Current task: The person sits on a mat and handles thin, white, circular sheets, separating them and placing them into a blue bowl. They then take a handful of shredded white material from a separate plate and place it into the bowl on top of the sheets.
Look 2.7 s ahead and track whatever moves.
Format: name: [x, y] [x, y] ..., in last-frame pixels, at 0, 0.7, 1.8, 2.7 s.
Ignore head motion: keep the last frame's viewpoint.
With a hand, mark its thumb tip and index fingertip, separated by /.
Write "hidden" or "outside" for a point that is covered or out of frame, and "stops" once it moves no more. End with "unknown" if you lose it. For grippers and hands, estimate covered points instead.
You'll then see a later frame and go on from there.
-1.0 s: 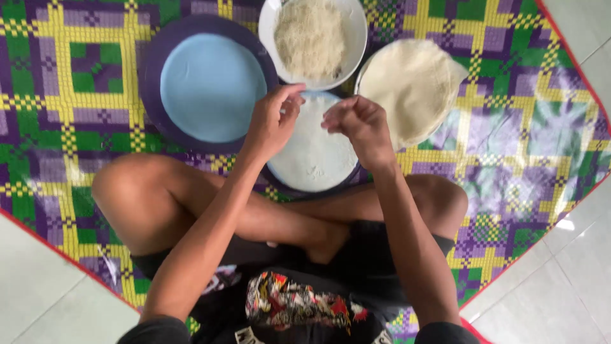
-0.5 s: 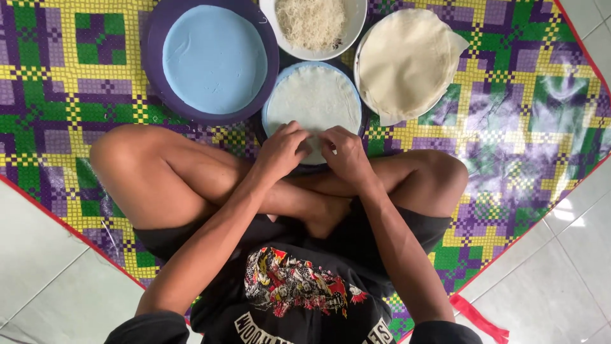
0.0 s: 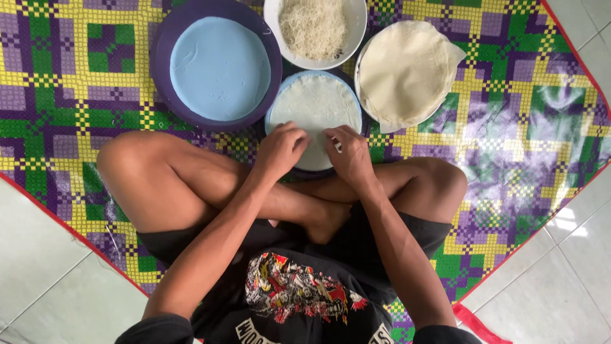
pinch of shredded white noodles: hidden [311, 42] [318, 147] hidden
left hand: [308, 138]/[305, 142] [298, 41]/[300, 35] [314, 149]/[313, 147] [306, 122]/[310, 118]
right hand: [330, 139]/[323, 132] [323, 37]/[318, 41] [324, 145]/[319, 138] [334, 121]/[330, 113]

